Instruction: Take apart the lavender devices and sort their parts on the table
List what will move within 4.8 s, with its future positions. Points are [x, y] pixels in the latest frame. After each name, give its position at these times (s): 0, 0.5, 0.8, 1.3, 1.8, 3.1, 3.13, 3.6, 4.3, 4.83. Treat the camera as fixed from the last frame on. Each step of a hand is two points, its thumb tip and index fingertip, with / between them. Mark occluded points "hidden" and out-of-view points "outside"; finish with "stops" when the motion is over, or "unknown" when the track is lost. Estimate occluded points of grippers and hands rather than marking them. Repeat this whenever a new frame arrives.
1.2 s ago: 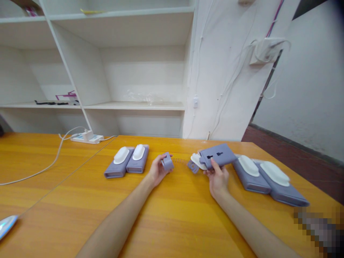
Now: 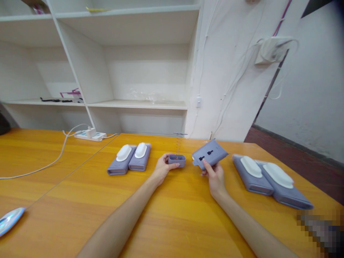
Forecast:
large lavender housing with keyholes: [210, 155] [209, 155] [208, 155] [207, 155] [196, 160] [185, 167] [185, 167] [183, 165] [179, 156] [179, 156]
small lavender end cap: [177, 161] [178, 162] [179, 162] [178, 160] [173, 157] [172, 157] [172, 157] [168, 163] [166, 166] [169, 164]
flat lavender slotted plate: [180, 134] [184, 135] [179, 135] [176, 137] [174, 140] [174, 144] [174, 143] [195, 153] [194, 160] [200, 168]
thin metal wire clip: [178, 145] [181, 146] [179, 146] [177, 147] [173, 146] [173, 148] [173, 148] hidden hidden [193, 166]
left hand: [180, 165]/[175, 155] [181, 166]/[176, 156] [182, 164]/[177, 156] [181, 161]/[175, 154] [173, 153]/[169, 153] [172, 154]/[164, 154] [172, 154]/[164, 154] [164, 153]/[167, 156] [168, 155]/[170, 158] [170, 151]/[172, 153]
right hand: [205, 161]/[206, 160] [204, 161]/[206, 161] [203, 161]/[205, 161] [202, 162]/[204, 161] [197, 164]/[202, 154] [188, 168]/[190, 168] [187, 168]/[190, 167] [185, 174]/[192, 175] [195, 166]/[198, 164] [200, 161]/[197, 159]

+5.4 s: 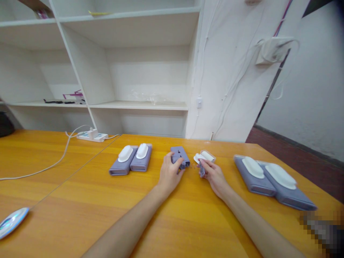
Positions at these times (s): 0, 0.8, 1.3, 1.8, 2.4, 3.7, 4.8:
small lavender end cap: hidden hidden hidden [162, 167] [163, 170] [163, 170] [186, 174]
flat lavender slotted plate: [202, 169] [204, 166] [203, 166] [196, 170] [196, 171] [199, 175] [197, 175]
thin metal wire clip: [194, 168] [194, 166] [193, 167] [191, 168] [192, 170] [192, 168] [206, 166]
left hand: [182, 169]/[184, 160] [187, 170]/[188, 167] [184, 166]/[182, 164] [186, 171]/[183, 166] [192, 175]/[189, 170] [191, 175]/[190, 169] [200, 187]/[194, 166]
right hand: [201, 161]/[198, 160] [205, 160]/[202, 158] [205, 162]/[202, 156] [194, 166]/[194, 161] [195, 167]/[193, 161] [192, 171]/[191, 165] [208, 161]/[207, 162]

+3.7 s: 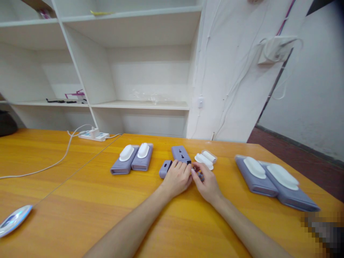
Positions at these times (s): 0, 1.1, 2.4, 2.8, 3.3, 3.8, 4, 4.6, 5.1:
small lavender end cap: [164, 169] [187, 174] [186, 167] [186, 166] [194, 172] [194, 169] [193, 168] [177, 157] [173, 160]
thin metal wire clip: [193, 168] [207, 166] [212, 165] [207, 166] [219, 169] [220, 168] [219, 169] [227, 163] [206, 150]
left hand: [192, 175]/[192, 169] [201, 187]/[195, 166] [188, 174]/[189, 164] [189, 173]/[188, 162] [197, 181]/[194, 167] [194, 176]/[193, 161] [194, 176]/[193, 160] [179, 160]/[177, 149] [179, 160]/[172, 152]
right hand: [194, 171]/[192, 165] [210, 161]/[208, 162] [218, 159]/[214, 165] [208, 161]/[204, 163] [196, 168]/[195, 165] [199, 166]/[201, 169] [197, 166]/[199, 170] [208, 160]/[210, 166] [201, 163]/[205, 159]

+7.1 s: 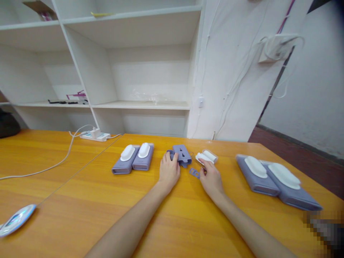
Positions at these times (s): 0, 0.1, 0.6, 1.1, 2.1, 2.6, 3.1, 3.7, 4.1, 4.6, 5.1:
flat lavender slotted plate: [195, 173] [193, 178] [190, 176] [190, 175] [190, 167] [190, 166] [191, 167] [193, 166] stops
left hand: [177, 163]/[178, 154] [176, 164]/[178, 154] [173, 165]/[178, 155] [173, 163]/[173, 153] [179, 164]/[180, 158] [180, 166]/[181, 159] [179, 165]/[181, 157] [180, 167]/[182, 156] [180, 165]/[181, 157] [183, 168]/[181, 170] [183, 168]/[178, 174]
right hand: [203, 168]/[198, 159] [200, 169]/[195, 160] [192, 173]/[190, 170] [191, 173]/[190, 176] [191, 173]/[192, 167] [191, 173]/[193, 167] [192, 173]/[192, 169] [194, 173]/[194, 165] [195, 170]/[198, 171] [194, 172]/[196, 174] [195, 173]/[196, 174]

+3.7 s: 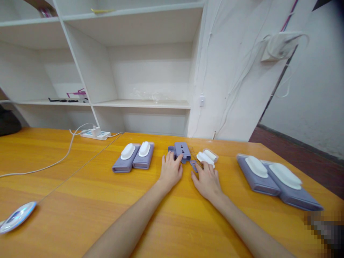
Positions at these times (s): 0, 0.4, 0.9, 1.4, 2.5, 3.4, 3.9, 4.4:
small lavender end cap: [171, 150] [171, 150] [171, 150] [171, 150] [171, 150] [176, 144] [181, 143] [183, 141]
left hand: [181, 166]/[183, 155] [181, 164]/[181, 156] [183, 167]/[181, 169] [184, 168]/[179, 173] [180, 162]/[177, 163] [176, 149]/[172, 142] [178, 146]/[178, 138] [188, 160]/[176, 142]
right hand: [194, 172]/[195, 164] [196, 169]/[198, 171] [195, 171]/[196, 173] [195, 172]/[196, 174] [195, 172]/[197, 174] [211, 163]/[213, 158] [216, 159]/[213, 156] [215, 157]/[214, 158]

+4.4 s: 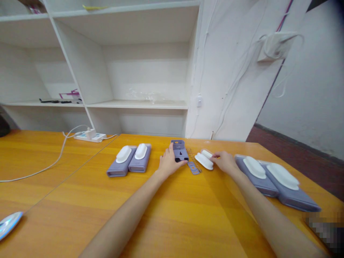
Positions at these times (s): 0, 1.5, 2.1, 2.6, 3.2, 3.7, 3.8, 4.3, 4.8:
large lavender housing with keyholes: [181, 155] [182, 156] [180, 154] [182, 154] [187, 152] stops
small lavender end cap: [178, 145] [178, 145] [180, 143] [181, 142] [186, 141] stops
small white roller: [207, 155] [181, 150] [180, 150] [181, 149] [186, 148] stops
white oval cover: [204, 161] [202, 160] [202, 150] [204, 153] [208, 155] [210, 157] stops
left hand: [186, 162]/[173, 144] [188, 155]/[181, 143] [185, 159]/[174, 142] [186, 160]/[175, 143] [192, 159]/[179, 141] [192, 161]/[181, 144] [191, 161]/[181, 144] [183, 158]/[177, 144] [196, 170]/[197, 166]
right hand: [213, 158]/[212, 159] [204, 165]/[202, 155] [202, 154]/[204, 148] [205, 156]/[207, 151] [209, 160]/[212, 155] [210, 160]/[214, 155] stops

